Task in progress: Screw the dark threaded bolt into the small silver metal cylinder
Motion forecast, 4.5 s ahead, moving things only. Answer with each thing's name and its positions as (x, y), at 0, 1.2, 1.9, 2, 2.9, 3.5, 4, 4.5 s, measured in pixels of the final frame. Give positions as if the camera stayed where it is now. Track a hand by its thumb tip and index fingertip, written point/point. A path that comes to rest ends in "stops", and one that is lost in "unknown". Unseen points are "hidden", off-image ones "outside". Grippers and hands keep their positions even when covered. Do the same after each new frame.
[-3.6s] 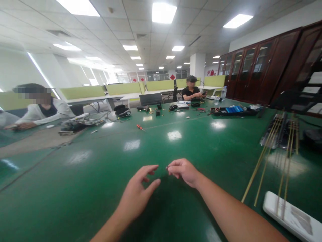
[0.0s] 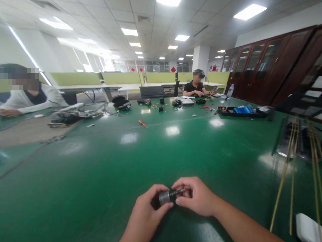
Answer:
right hand: (178, 204)/(172, 193) (177, 204)/(174, 200) (177, 204)/(175, 201) (178, 204)/(176, 201) (178, 204)/(177, 201) (179, 203)/(179, 200) (179, 202)/(179, 200) (181, 199)/(181, 197)

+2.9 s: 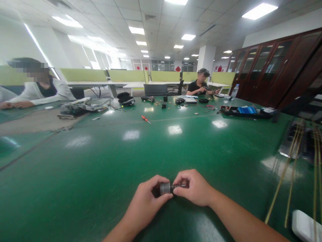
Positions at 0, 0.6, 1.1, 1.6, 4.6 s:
left hand: (169, 195)/(170, 187) (169, 193)/(170, 185) (169, 193)/(169, 185) (168, 192)/(168, 184) (155, 205)/(150, 182)
right hand: (175, 192)/(174, 190) (176, 191)/(176, 189) (176, 190)/(176, 189) (178, 188)/(179, 186) (187, 173)/(183, 172)

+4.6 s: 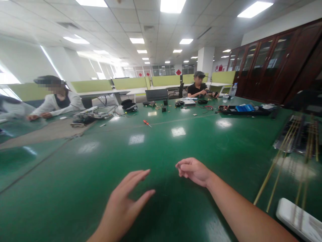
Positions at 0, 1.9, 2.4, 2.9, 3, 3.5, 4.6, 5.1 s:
small silver metal cylinder: hidden hidden hidden (132, 194) (149, 182) (149, 185) (158, 188) (160, 188)
dark threaded bolt: hidden hidden hidden (134, 185) (153, 172) (158, 178) (169, 186) (170, 186)
right hand: (179, 168)/(176, 167) (177, 172)/(173, 169) (177, 172)/(173, 169) (177, 169)/(174, 167) (175, 171)/(174, 170) (171, 180)/(168, 168) (168, 193)/(165, 185) (166, 191)/(165, 189)

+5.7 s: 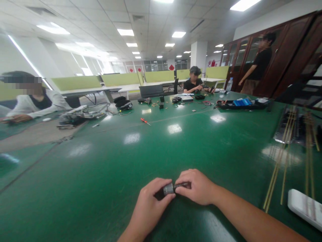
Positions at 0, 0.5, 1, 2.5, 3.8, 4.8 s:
right hand: (176, 191)/(176, 191) (177, 191)/(176, 191) (177, 190)/(176, 191) (180, 189)/(179, 188) (180, 186)/(179, 186) (182, 184)/(183, 183)

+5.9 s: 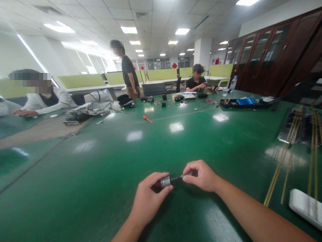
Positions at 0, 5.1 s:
right hand: (183, 179)/(183, 178) (189, 166)/(184, 168)

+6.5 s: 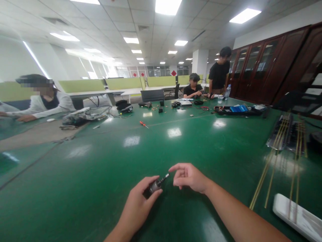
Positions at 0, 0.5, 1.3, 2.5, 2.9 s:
small silver metal cylinder: (154, 187) (159, 190) stops
dark threaded bolt: (163, 179) (171, 184) stops
left hand: (159, 188)/(159, 178) (163, 194)/(163, 186) stops
right hand: (172, 185)/(169, 173) (170, 193)/(168, 185) (169, 195)/(168, 187) (169, 192)/(170, 187) (170, 191)/(171, 187)

